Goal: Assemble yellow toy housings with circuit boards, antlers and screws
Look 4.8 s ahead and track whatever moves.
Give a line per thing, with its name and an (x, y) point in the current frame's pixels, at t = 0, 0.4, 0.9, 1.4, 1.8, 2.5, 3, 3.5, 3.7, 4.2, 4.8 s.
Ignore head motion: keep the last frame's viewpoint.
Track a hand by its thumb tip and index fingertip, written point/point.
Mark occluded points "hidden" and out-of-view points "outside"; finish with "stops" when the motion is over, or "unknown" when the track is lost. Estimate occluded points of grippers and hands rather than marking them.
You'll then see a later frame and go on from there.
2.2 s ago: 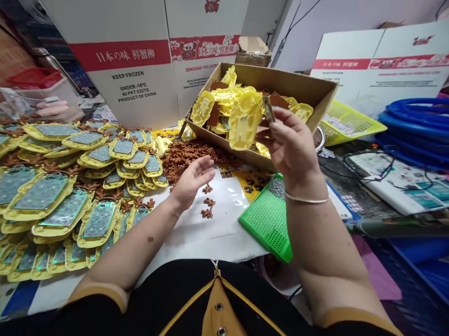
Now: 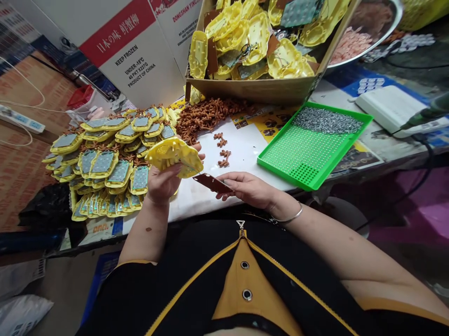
yellow toy housing: (174, 157) (185, 159) (199, 163) (218, 184) (216, 180) (218, 178) (217, 176) (219, 177) (219, 177) (215, 177) (201, 164)
green and brown circuit board: (213, 184) (215, 186) (214, 184) (224, 203) (224, 197) (223, 197) (228, 189) (230, 186) (230, 184) (228, 178) (226, 172)
left hand: (181, 166)/(180, 138) (190, 166)/(193, 143) (203, 172)/(206, 159) (218, 185)/(224, 178) (215, 193)/(227, 177) (216, 189)/(229, 169) (218, 188)/(229, 168) (219, 189)/(231, 169) (219, 189)/(228, 170) (223, 176)/(227, 169) (205, 151)/(202, 151)
right hand: (224, 184)/(212, 184) (224, 192)/(222, 185) (232, 177)/(223, 176) (224, 172)/(211, 169) (221, 166)/(215, 160) (225, 164)/(222, 163) (224, 164)/(222, 160) (225, 165)/(222, 162) (225, 164)/(221, 163) (223, 167)/(222, 161) (223, 183)/(217, 156)

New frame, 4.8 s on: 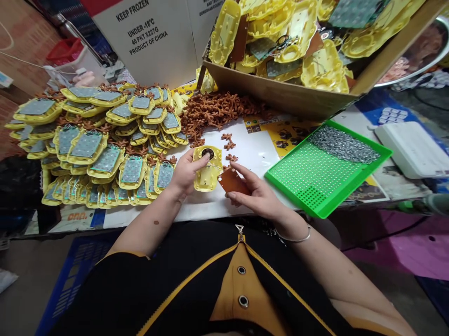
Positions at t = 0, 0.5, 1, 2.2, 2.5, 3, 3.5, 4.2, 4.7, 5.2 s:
yellow toy housing: (207, 169) (216, 192) (221, 190) (222, 193) (223, 195) (224, 195) (225, 194) (228, 190) stops
green and brown circuit board: (234, 183) (240, 161) (245, 160) (254, 169) (247, 163) (246, 166) (236, 188) (232, 194) stops
left hand: (215, 156)/(210, 153) (234, 193)/(229, 179) (233, 183)/(229, 178) (233, 171)/(233, 178) (239, 177)/(237, 183) (239, 180)/(233, 181) (236, 181)/(234, 180) stops
right hand: (228, 195)/(226, 163) (238, 162)/(243, 180) (241, 160)/(246, 172) (260, 162)/(259, 166) (250, 154)/(253, 160) (247, 167)/(249, 168) (246, 197)/(234, 195) (237, 204)/(227, 203) (236, 203)/(228, 201) (238, 203)/(227, 197)

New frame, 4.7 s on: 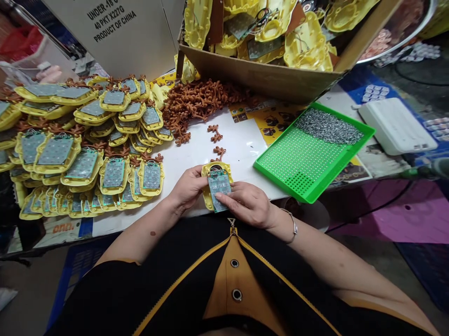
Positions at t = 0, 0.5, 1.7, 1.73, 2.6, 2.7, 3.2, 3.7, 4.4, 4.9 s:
yellow toy housing: (216, 186) (217, 186) (218, 183) (218, 184) (218, 198) (218, 196) (213, 186) stops
green and brown circuit board: (220, 189) (220, 190) (221, 185) (221, 186) (222, 200) (221, 199) (218, 187) (221, 182) (219, 179) (233, 171)
left hand: (224, 180)/(221, 173) (223, 179)/(221, 174) (225, 178)/(223, 172) (225, 178)/(223, 172) (230, 192)/(229, 183) (230, 190)/(229, 182) (216, 163)/(221, 169) (211, 159)/(222, 169) (209, 156)/(222, 169) (205, 157)/(220, 167)
right hand: (225, 199)/(216, 198) (228, 198)/(215, 194) (216, 205)/(214, 190) (215, 206)/(214, 190) (229, 181)/(225, 181) (229, 180)/(225, 180) (213, 210)/(212, 174) (219, 197)/(214, 174) (227, 189)/(215, 182) (236, 176)/(229, 169)

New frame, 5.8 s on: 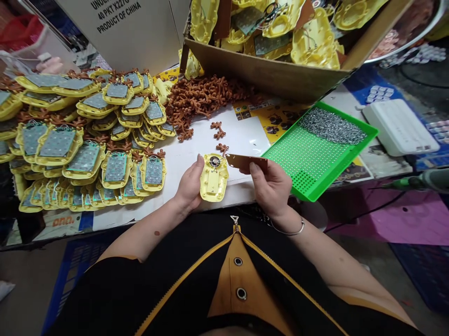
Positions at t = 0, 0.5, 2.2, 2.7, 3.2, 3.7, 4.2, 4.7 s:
yellow toy housing: (214, 177) (214, 177) hidden (435, 113) stops
green and brown circuit board: (247, 164) (229, 179) hidden (447, 108) stops
left hand: (202, 153)/(217, 160) (203, 160)/(214, 160) (247, 159)/(234, 153) (245, 149)/(237, 150) unknown
right hand: (249, 168)/(246, 162) (238, 194)/(228, 185) unknown

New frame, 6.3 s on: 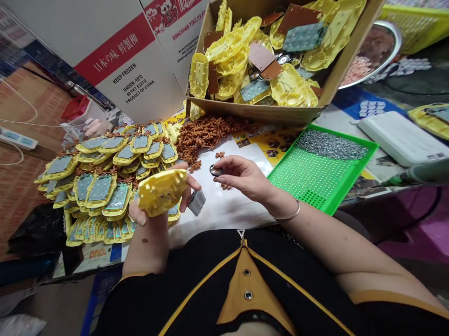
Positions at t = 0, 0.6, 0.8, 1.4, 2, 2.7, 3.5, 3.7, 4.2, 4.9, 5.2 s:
yellow toy housing: hidden (201, 188) (202, 189) (211, 190) (214, 196) (212, 202) (217, 204) (220, 206) stops
green and brown circuit board: hidden (226, 210) (234, 216) (240, 213) (235, 208) (232, 179) (237, 173) (235, 173) (230, 177) (236, 197) (238, 179)
right hand: (216, 182)/(215, 170) (210, 180)/(211, 172) (217, 180)/(213, 172) (220, 177)/(217, 172) (218, 183)/(213, 171) (224, 190)/(216, 182) (231, 171)/(233, 167) (231, 175)/(233, 165) (229, 179)/(227, 168) (232, 199)/(227, 196) (235, 177)/(236, 170)

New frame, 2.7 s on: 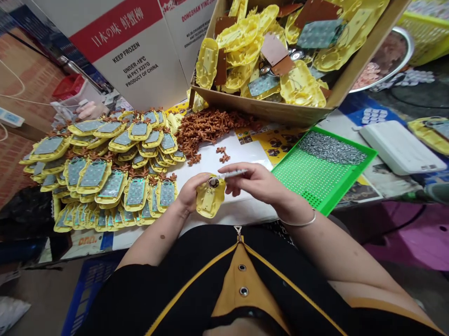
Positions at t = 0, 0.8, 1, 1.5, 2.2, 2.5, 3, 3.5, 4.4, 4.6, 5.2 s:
yellow toy housing: (210, 196) (215, 198) (218, 201) (220, 202) (218, 199) (219, 200) (218, 199) (214, 196) (211, 193) (213, 195) (217, 194)
green and brown circuit board: (234, 174) (238, 169) (236, 169) (231, 172) (236, 193) (239, 175) (219, 189) (216, 198) (213, 195) (216, 197) (218, 195)
left hand: (213, 176)/(216, 180) (226, 188)/(222, 183) (227, 191)/(224, 185) (225, 194)/(224, 190) (221, 191)/(222, 189) (224, 194)/(227, 184) (221, 191)/(222, 187) (217, 188)/(218, 183) (215, 186)/(215, 182) (216, 187)/(217, 179) (225, 192)/(220, 177)
right hand: (226, 184)/(216, 176) (231, 166)/(234, 163) (231, 170)/(234, 161) (230, 174)/(229, 162) (231, 194)/(227, 191) (236, 173)/(238, 166) (227, 193)/(216, 190) (222, 206)/(213, 204) (229, 208)/(211, 202) (215, 212)/(210, 182) (212, 208)/(214, 178)

